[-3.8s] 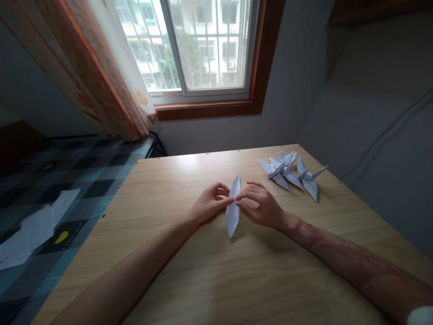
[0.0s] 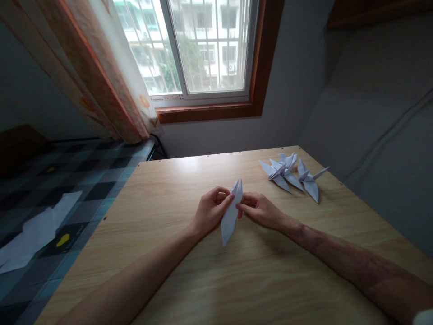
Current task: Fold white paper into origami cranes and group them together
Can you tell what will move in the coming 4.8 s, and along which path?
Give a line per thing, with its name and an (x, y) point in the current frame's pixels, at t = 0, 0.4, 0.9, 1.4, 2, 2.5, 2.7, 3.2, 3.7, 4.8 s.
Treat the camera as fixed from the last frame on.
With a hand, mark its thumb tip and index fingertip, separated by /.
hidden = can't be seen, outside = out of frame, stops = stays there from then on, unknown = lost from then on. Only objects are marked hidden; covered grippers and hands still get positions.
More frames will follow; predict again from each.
left hand: (236, 197)/(231, 198) (236, 196)/(232, 199) (236, 194)/(231, 196) (237, 193)/(236, 190) (238, 195)/(232, 192) (238, 194)/(236, 198) (238, 195)/(236, 195) (238, 193)/(237, 197) (239, 198)/(240, 192) (236, 202)/(233, 190)
right hand: (235, 206)/(237, 211) (236, 206)/(235, 210) (234, 210)/(237, 218) (234, 211)/(241, 220) (234, 210)/(238, 217) (235, 209)/(239, 217) (235, 210)/(241, 217) (235, 208)/(235, 214) (238, 201)/(237, 205) (240, 197)/(246, 206)

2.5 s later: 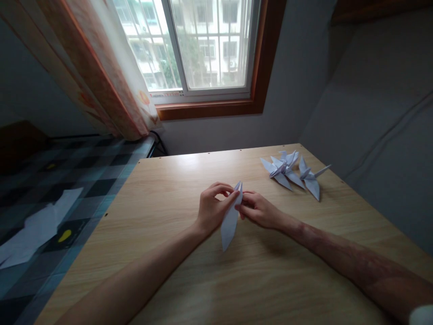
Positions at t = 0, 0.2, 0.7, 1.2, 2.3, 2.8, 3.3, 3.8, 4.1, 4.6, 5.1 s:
partly folded white paper crane: (231, 218) (231, 218) (230, 217) (234, 209) (237, 205) (236, 212) (234, 212) (238, 213) stops
left hand: (239, 191)/(237, 195) (239, 192)/(237, 193) (239, 190)/(237, 194) (240, 196)/(241, 189) (237, 199)/(234, 187) (232, 211)/(240, 210) (229, 212)/(236, 211) (235, 210)/(231, 213) (235, 204)/(228, 206) (236, 203)/(233, 204) (236, 202)/(236, 206)
right hand: (236, 206)/(240, 214) (236, 207)/(241, 214) (236, 205)/(235, 211) (238, 198)/(238, 202) (240, 194)/(247, 203) (241, 200)/(240, 203) (240, 223)/(237, 212) (240, 206)/(242, 210) (240, 203)/(245, 207) (239, 202)/(245, 206) (240, 201)/(240, 204)

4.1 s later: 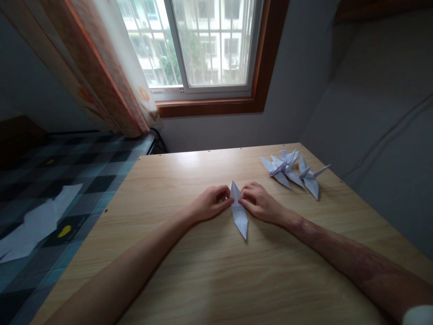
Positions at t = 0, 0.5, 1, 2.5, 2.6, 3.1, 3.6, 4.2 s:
left hand: (234, 201)/(228, 204) (236, 200)/(233, 202) (235, 200)/(236, 204) (237, 201)/(236, 199) (238, 202)/(237, 200) (235, 199)/(237, 201) (234, 199)/(239, 197) (228, 204)/(235, 199)
right hand: (240, 201)/(244, 205) (238, 200)/(244, 204) (240, 199)/(240, 202) (241, 196)/(238, 194) (241, 197)/(238, 196) stops

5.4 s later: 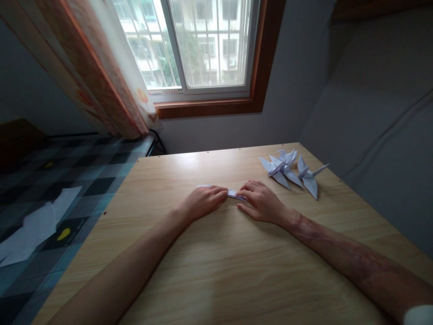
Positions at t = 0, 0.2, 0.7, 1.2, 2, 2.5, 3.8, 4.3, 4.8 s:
partly folded white paper crane: (230, 193) (229, 193) (231, 196) (235, 215) (234, 221) (232, 213) (236, 197) stops
left hand: (223, 199)/(228, 198) (223, 195)/(226, 196) (234, 200)/(231, 199) (245, 203)/(240, 207) (236, 214)/(235, 210) (227, 210)/(229, 205) (233, 207)/(231, 209) (235, 201)/(231, 208) (235, 197)/(230, 209)
right hand: (239, 206)/(236, 199) (240, 202)/(237, 199) (244, 187)/(243, 189) (243, 185)/(244, 182) (239, 201)/(240, 203) (242, 217)/(231, 208) (241, 206)/(243, 210) (241, 200)/(244, 202) (240, 199)/(245, 205)

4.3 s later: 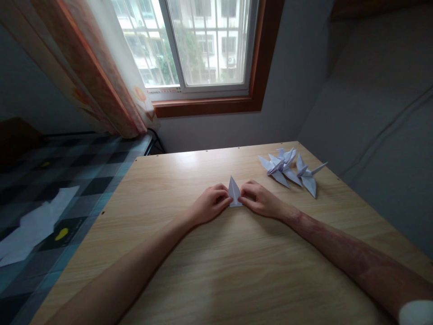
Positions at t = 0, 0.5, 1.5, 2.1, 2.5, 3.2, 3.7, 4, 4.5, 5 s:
partly folded white paper crane: (234, 193) (235, 196) (237, 197) (238, 198) (238, 198) (239, 201) (239, 198) (236, 196) (234, 191) (235, 191)
left hand: (234, 199)/(230, 207) (234, 196)/(228, 208) (237, 201)/(235, 201) (237, 204)/(236, 200) (236, 204)/(234, 191) (239, 210)/(243, 191) (237, 209)/(243, 191) (234, 208)/(236, 199) (228, 202)/(231, 200) (233, 205)/(232, 204)
right hand: (239, 199)/(243, 201) (239, 198)/(244, 204) (239, 197)/(243, 199) (241, 197)/(244, 198) (241, 199)/(245, 194) (241, 206)/(241, 199) (244, 209)/(239, 198) (245, 198)/(237, 197) (240, 202)/(233, 195) (237, 199)/(238, 198)

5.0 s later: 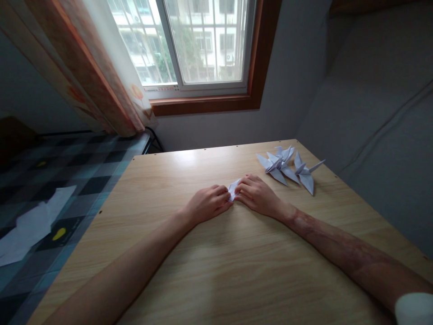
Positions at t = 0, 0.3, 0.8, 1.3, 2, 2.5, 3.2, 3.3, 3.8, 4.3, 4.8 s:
partly folded white paper crane: (233, 190) (233, 190) (236, 188) (236, 186) (236, 187) (237, 190) (237, 192) (237, 192) (236, 194) (237, 192) (235, 198)
left hand: (231, 203)/(230, 202) (224, 198)/(228, 198) (230, 192)/(225, 190) (232, 191)/(229, 187) (236, 200)/(234, 187) (235, 198)/(239, 185) (234, 193)/(241, 190) (234, 193)/(241, 189) (236, 196)/(240, 190) (233, 193)/(233, 189) (232, 190)/(231, 194)
right hand: (235, 197)/(236, 196) (235, 197)/(235, 193) (239, 187)/(243, 178) (240, 185)/(242, 178) (238, 191)/(241, 180) (239, 196)/(239, 194) (239, 193)/(235, 192) (239, 192)/(235, 192) (237, 193)/(237, 192) (235, 192)/(240, 194) (232, 198)/(239, 200)

